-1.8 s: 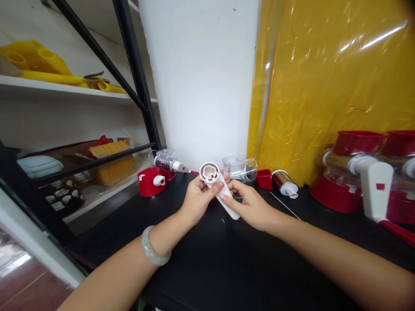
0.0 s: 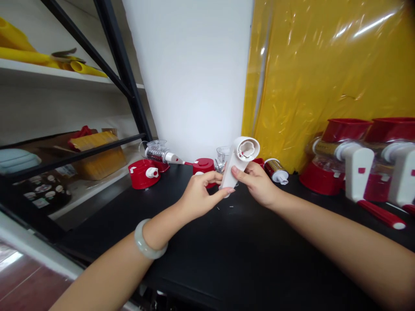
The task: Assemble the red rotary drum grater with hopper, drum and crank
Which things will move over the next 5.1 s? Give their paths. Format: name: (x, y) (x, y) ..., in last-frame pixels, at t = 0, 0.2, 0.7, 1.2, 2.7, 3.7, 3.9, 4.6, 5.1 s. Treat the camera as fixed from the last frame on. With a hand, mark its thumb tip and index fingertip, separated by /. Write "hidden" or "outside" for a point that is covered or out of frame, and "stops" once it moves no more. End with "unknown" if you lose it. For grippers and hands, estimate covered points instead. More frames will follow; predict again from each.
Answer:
white crank with red grip: (235, 165) (237, 166) (223, 171) (223, 192) (233, 200) (203, 174) stops
black and yellow screwdriver: (276, 192) (276, 192) (276, 192) (292, 203) (290, 207) (291, 196) (291, 196) (289, 197) (288, 198)
small silver screw: (231, 206) (231, 206) (231, 206) (231, 206) hidden (229, 179) stops
left hand: (234, 190)/(232, 184) (230, 188)/(229, 183) (228, 189)/(227, 182) (221, 196)/(219, 197) (231, 205)/(230, 204) (225, 179)/(213, 176) (225, 179)/(213, 176) (226, 179)/(216, 178) (227, 180)/(217, 180)
right hand: (231, 168)/(224, 170) (230, 168)/(225, 168) (232, 182)/(229, 153) (285, 209)/(295, 205) (298, 211)/(295, 211) (300, 204)/(288, 197) (299, 205)/(288, 197) (297, 206)/(287, 197) (295, 206)/(285, 198)

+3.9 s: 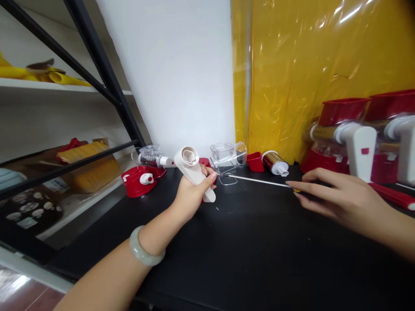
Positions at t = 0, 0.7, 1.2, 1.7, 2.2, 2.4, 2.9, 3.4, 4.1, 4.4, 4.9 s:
white crank with red grip: (195, 174) (196, 175) (195, 174) (196, 174) (193, 172) (195, 172) (200, 175) (205, 177) stops
black and yellow screwdriver: (290, 187) (288, 188) (288, 189) (288, 190) (290, 177) (292, 168) (292, 172) (290, 175) (288, 179) (290, 183) (289, 186)
small silver screw: (220, 175) (220, 176) (220, 176) (220, 177) (217, 162) hidden hidden hidden hidden hidden hidden
left hand: (218, 175)/(205, 174) (219, 176)/(208, 177) (220, 176)/(210, 178) (220, 176)/(212, 177) (214, 170)/(208, 171) (212, 169)/(202, 168) (216, 176)/(212, 176) (219, 180)/(215, 180) stops
right hand: (300, 196)/(288, 188) (299, 197)/(287, 188) (297, 197)/(285, 190) (297, 198)/(285, 190) (304, 187)/(290, 176) (318, 179)/(295, 167) (339, 179)/(297, 170) (330, 181)/(291, 173) (321, 184)/(290, 176) (305, 191)/(288, 179) (299, 194)/(286, 177)

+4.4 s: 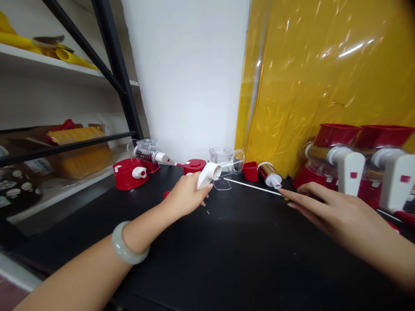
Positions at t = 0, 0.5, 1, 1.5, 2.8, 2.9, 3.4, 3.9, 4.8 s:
white crank with red grip: (204, 180) (204, 180) (199, 174) (196, 172) (196, 174) (196, 174) (196, 173) (196, 173) (200, 179)
black and yellow screwdriver: (285, 196) (284, 199) (279, 191) (273, 186) (271, 184) (270, 184) (272, 184) (272, 184) (282, 180)
left hand: (213, 186)/(210, 186) (211, 186)/(208, 185) (207, 180)/(203, 178) (205, 177)/(201, 177) (205, 180)/(202, 180) (204, 179)/(201, 179) (206, 179)/(202, 180) (206, 179)/(201, 180) (210, 185)/(205, 185)
right hand: (297, 206)/(282, 191) (292, 208)/(281, 190) (296, 203)/(295, 181) (297, 196)/(298, 177) (305, 192)/(305, 176) (299, 199)/(307, 177) (304, 195)/(310, 174) (300, 194)/(299, 181) (327, 179)/(319, 170)

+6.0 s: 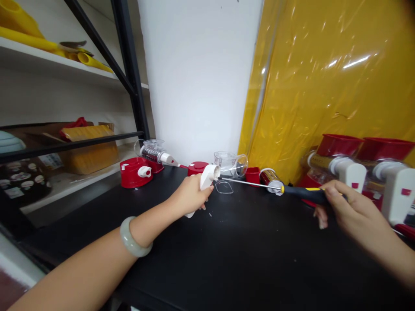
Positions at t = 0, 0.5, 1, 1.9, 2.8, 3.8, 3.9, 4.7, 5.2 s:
black and yellow screwdriver: (284, 189) (283, 188) (281, 186) (284, 188) (278, 190) (273, 191) (273, 190) (278, 193) (279, 195)

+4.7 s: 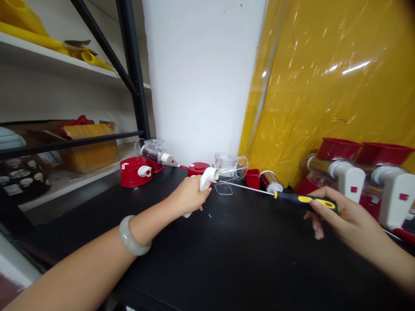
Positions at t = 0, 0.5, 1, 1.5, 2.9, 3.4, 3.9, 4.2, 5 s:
white crank with red grip: (206, 181) (207, 184) (206, 183) (206, 184) (204, 182) (204, 177) (213, 198) (216, 202) (213, 191)
black and yellow screwdriver: (278, 195) (279, 197) (276, 197) (278, 192) (274, 194) (272, 197) (293, 203) (287, 213) (293, 207)
small silver screw: (210, 216) (210, 216) (210, 216) (210, 216) (210, 216) (210, 216) (210, 216) (220, 220) (217, 206)
left hand: (211, 189)/(207, 192) (212, 193)/(208, 195) (211, 191)/(207, 193) (211, 192)/(207, 194) (210, 189)/(207, 190) (208, 185)/(204, 181) (211, 217)/(216, 205) (213, 217)/(218, 210) (221, 211)/(221, 201)
right hand: (307, 201)/(309, 205) (309, 201)/(309, 206) (304, 207)/(305, 205) (307, 203)/(309, 189) (305, 208)/(304, 195) (299, 192)/(305, 217) (327, 193)/(327, 200) (319, 200)/(318, 207) (327, 199)/(326, 203)

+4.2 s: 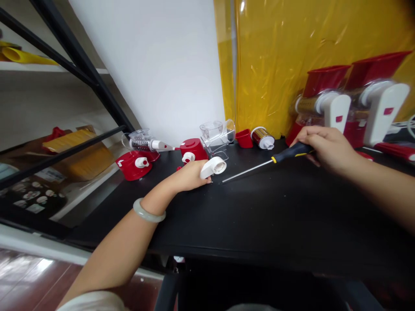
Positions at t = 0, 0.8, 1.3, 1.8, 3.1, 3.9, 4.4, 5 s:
white crank with red grip: (209, 169) (202, 161) (199, 157) (199, 156) (196, 154) stops
black and yellow screwdriver: (272, 160) (277, 153) (278, 149) stops
small silver screw: (219, 183) (216, 173) (215, 169) (215, 169) (215, 166) stops
left hand: (210, 182)/(213, 175) (214, 175)/(213, 167) (214, 169)/(211, 162) (213, 169)/(210, 161) (213, 166)/(209, 158) stops
right hand: (298, 140)/(298, 146) (306, 136)/(304, 140) (311, 133)/(306, 137) (311, 134)/(306, 137) (311, 133)/(306, 136) (309, 131)/(304, 136) stops

